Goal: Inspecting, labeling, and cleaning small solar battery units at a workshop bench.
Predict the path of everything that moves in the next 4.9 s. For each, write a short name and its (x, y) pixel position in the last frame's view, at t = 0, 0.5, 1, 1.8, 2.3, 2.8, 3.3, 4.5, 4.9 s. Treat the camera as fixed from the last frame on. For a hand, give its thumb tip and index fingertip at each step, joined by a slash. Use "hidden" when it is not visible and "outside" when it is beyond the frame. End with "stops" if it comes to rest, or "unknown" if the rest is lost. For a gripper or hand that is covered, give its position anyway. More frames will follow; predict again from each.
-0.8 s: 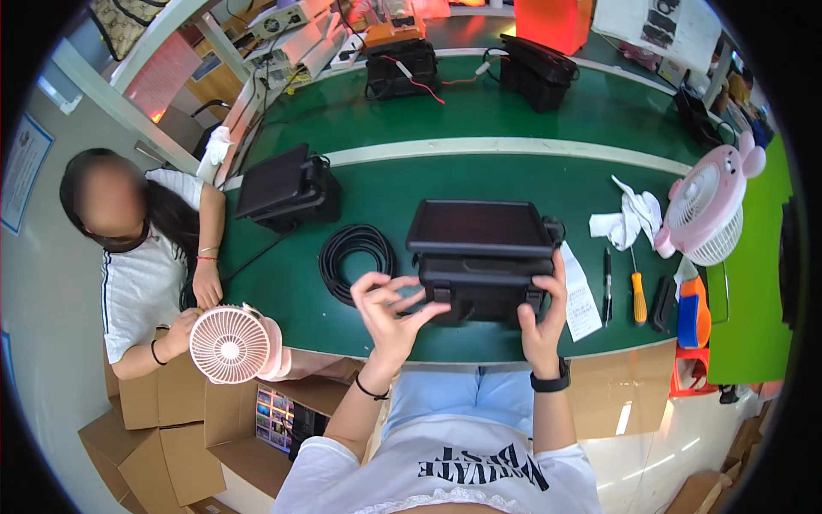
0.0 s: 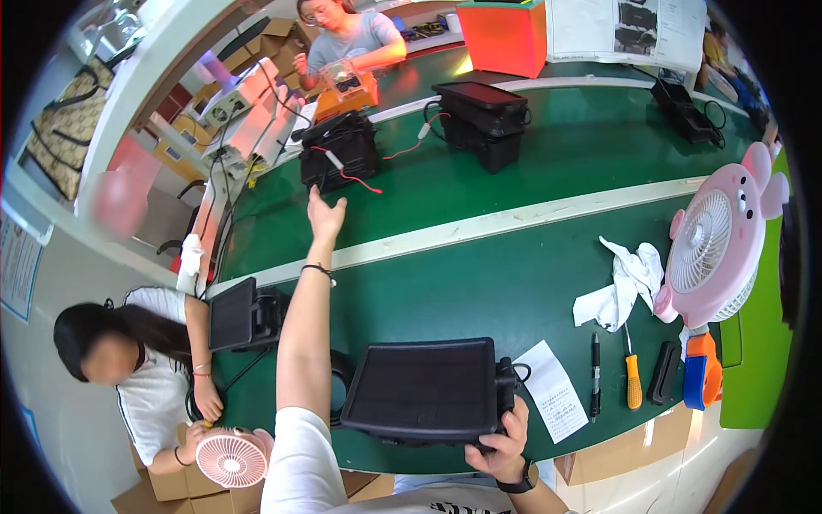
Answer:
black solar battery unit: (426, 392) (425, 389) (426, 383) (430, 384) (431, 388) (430, 385) (430, 382) (438, 381) (441, 405)
black solar battery unit with bundled cable and red lead: (339, 150) (349, 160) (407, 225) (502, 224) (574, 247) stops
black solar battery unit with red lead: (483, 123) (483, 123) (483, 123) (483, 123) (483, 123) (483, 123) (427, 151) (462, 246) (462, 246)
left hand: (346, 198)/(316, 184) (361, 190)/(351, 195) (401, 274)/(394, 271) (447, 233)/(449, 212) (474, 209)/(483, 191) (445, 183)/(446, 158) (416, 186)/(406, 180) (368, 346)/(390, 332) (402, 435)/(403, 408)
right hand: (460, 446)/(477, 437) (457, 447)/(474, 438) (459, 434)/(474, 424) (462, 437)/(480, 428) (461, 446)/(481, 435) (459, 443)/(478, 433) (457, 438)/(473, 429) (482, 426)/(493, 409) (525, 414)/(531, 398)

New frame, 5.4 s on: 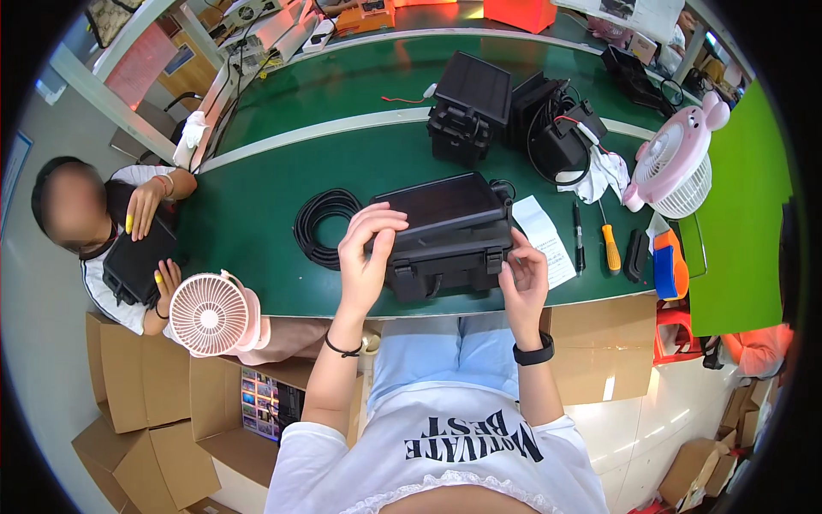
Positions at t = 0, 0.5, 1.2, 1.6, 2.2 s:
left hand: (392, 227)/(398, 221) (388, 219)/(393, 217) (389, 216)/(392, 219) (386, 213)/(391, 217) (407, 288)/(394, 270)
right hand: (500, 267)/(509, 252) (497, 262)/(507, 256) (526, 236)/(522, 229) (488, 263)/(493, 259) (502, 263)/(511, 218)

